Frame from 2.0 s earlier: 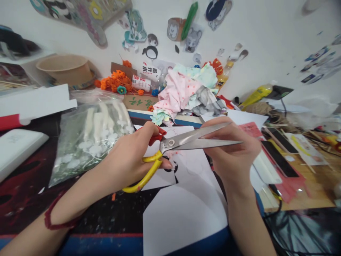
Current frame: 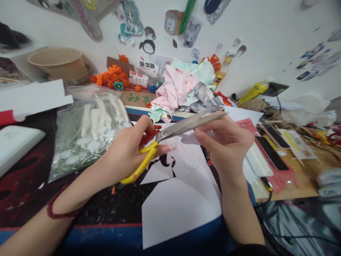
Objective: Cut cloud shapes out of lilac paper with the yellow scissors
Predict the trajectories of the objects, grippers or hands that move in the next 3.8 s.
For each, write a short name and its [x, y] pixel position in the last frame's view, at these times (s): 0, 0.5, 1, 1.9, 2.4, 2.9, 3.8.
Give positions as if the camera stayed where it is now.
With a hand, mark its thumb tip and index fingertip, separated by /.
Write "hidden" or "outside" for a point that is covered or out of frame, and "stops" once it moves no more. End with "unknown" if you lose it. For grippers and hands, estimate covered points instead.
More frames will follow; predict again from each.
yellow and red handled scissors: hidden [155, 120] [167, 134] [163, 136] [166, 140] [168, 141] [163, 136]
lilac paper cloud cutout: [209, 132] [178, 145] [176, 149] [182, 141] [176, 149] hidden hidden
right hand: [195, 131]/[199, 132] [182, 139]/[185, 139] [174, 143]/[177, 140] [173, 137]/[176, 135] [172, 141]/[175, 139] [172, 140]/[177, 137] [195, 135]/[199, 135]

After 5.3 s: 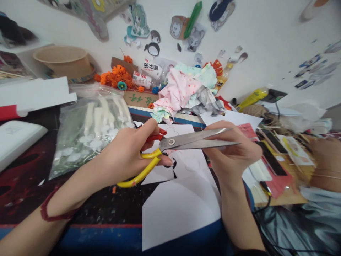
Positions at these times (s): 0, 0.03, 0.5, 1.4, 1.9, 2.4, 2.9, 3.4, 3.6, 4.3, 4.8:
yellow and red handled scissors: [171, 142] [171, 142] [172, 142] [167, 124] [167, 128] [157, 119] [156, 119] [164, 128] [165, 127] [158, 125] [163, 127]
lilac paper cloud cutout: hidden hidden hidden [196, 147] [184, 153] [184, 152] [186, 151] [184, 152] [184, 151] [176, 145] [180, 138]
left hand: [172, 160]/[158, 141] [172, 160]/[158, 141] [171, 157]/[157, 141] [185, 146]/[159, 136] [184, 144]/[153, 131] [177, 135]/[151, 128] [174, 134]/[151, 128] [184, 146]/[155, 133] [182, 145]/[155, 133] [175, 140]/[150, 130] [178, 142]/[152, 133]
right hand: [200, 139]/[205, 140] [200, 140]/[205, 141] [200, 138]/[206, 140] [189, 136]/[193, 135] [176, 142]/[178, 141] [175, 142]/[177, 141] [175, 142]/[178, 140] [176, 142]/[179, 142] [176, 142]/[178, 142] [167, 152]/[168, 142] [173, 142]/[174, 139]

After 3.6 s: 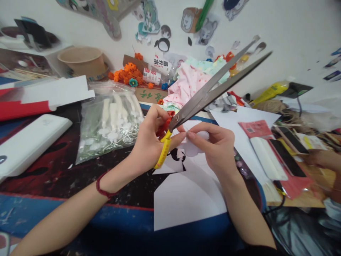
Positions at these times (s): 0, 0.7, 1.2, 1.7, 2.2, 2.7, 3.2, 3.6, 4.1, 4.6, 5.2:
yellow and red handled scissors: [177, 119] [171, 117] [175, 119] [182, 127] [186, 133] [187, 135] [179, 127] [185, 132] [186, 133] [187, 134] [172, 119]
lilac paper cloud cutout: [194, 143] [187, 137] [191, 131] [197, 137] [197, 144] [196, 147] [198, 133] [195, 144] [194, 145] [194, 145] [194, 129]
left hand: [193, 137]/[168, 125] [187, 132]/[163, 122] [189, 134]/[164, 125] [194, 144]/[169, 131] [198, 149]/[173, 134] [198, 149]/[173, 135] [195, 140]/[166, 130] [197, 147]/[170, 134] [197, 148]/[171, 134] [197, 149]/[172, 135] [190, 137]/[163, 127]
right hand: [186, 135]/[189, 134] [178, 144]/[179, 135] [184, 134]/[185, 132] [191, 128]/[194, 131] [191, 130]/[195, 133] [190, 131]/[193, 133] [187, 134]/[191, 134] [189, 132]/[192, 133] [188, 133]/[191, 135] [189, 132]/[192, 134] [193, 130]/[194, 127]

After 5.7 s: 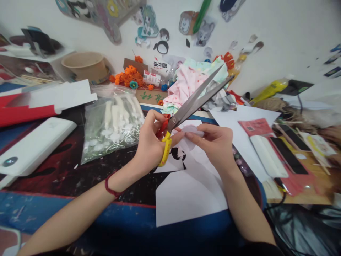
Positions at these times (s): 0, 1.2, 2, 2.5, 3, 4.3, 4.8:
yellow and red handled scissors: [174, 121] [175, 122] [178, 125] [177, 124] hidden hidden [179, 133]
lilac paper cloud cutout: [190, 137] [200, 133] [200, 137] [199, 137] [218, 132] [230, 132] [230, 133]
right hand: [185, 134]/[188, 137] [185, 140]/[187, 135] [184, 143]/[189, 144] [183, 141]/[185, 140] [199, 127]/[205, 130] [204, 131]/[211, 129] [204, 131]/[210, 131]

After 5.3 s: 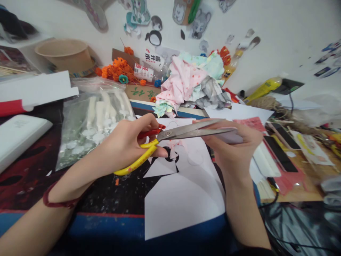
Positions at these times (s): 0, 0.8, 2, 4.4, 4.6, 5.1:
yellow and red handled scissors: [168, 134] [168, 135] hidden [169, 136] [151, 111] [180, 86]
lilac paper cloud cutout: [229, 136] [227, 136] [228, 137] [229, 137] [224, 134] [212, 118]
right hand: [199, 131]/[204, 132] [199, 133]/[204, 133] [199, 132]/[207, 132] [199, 133]/[207, 131] [199, 129]/[202, 132] [189, 117]/[192, 120]

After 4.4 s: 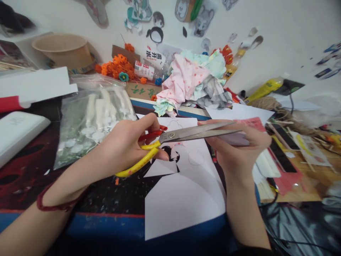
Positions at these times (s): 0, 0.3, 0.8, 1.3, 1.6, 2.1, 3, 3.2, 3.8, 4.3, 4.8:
yellow and red handled scissors: [171, 136] [152, 109] [185, 83] hidden hidden hidden hidden hidden hidden hidden hidden
lilac paper cloud cutout: [233, 137] [228, 134] [217, 118] [235, 56] outside hidden hidden hidden hidden hidden hidden
left hand: [167, 153]/[152, 137] [161, 123]/[147, 123] [210, 113]/[165, 96] unknown
right hand: [202, 133]/[211, 131] [202, 129]/[205, 132] [193, 117]/[195, 120] unknown

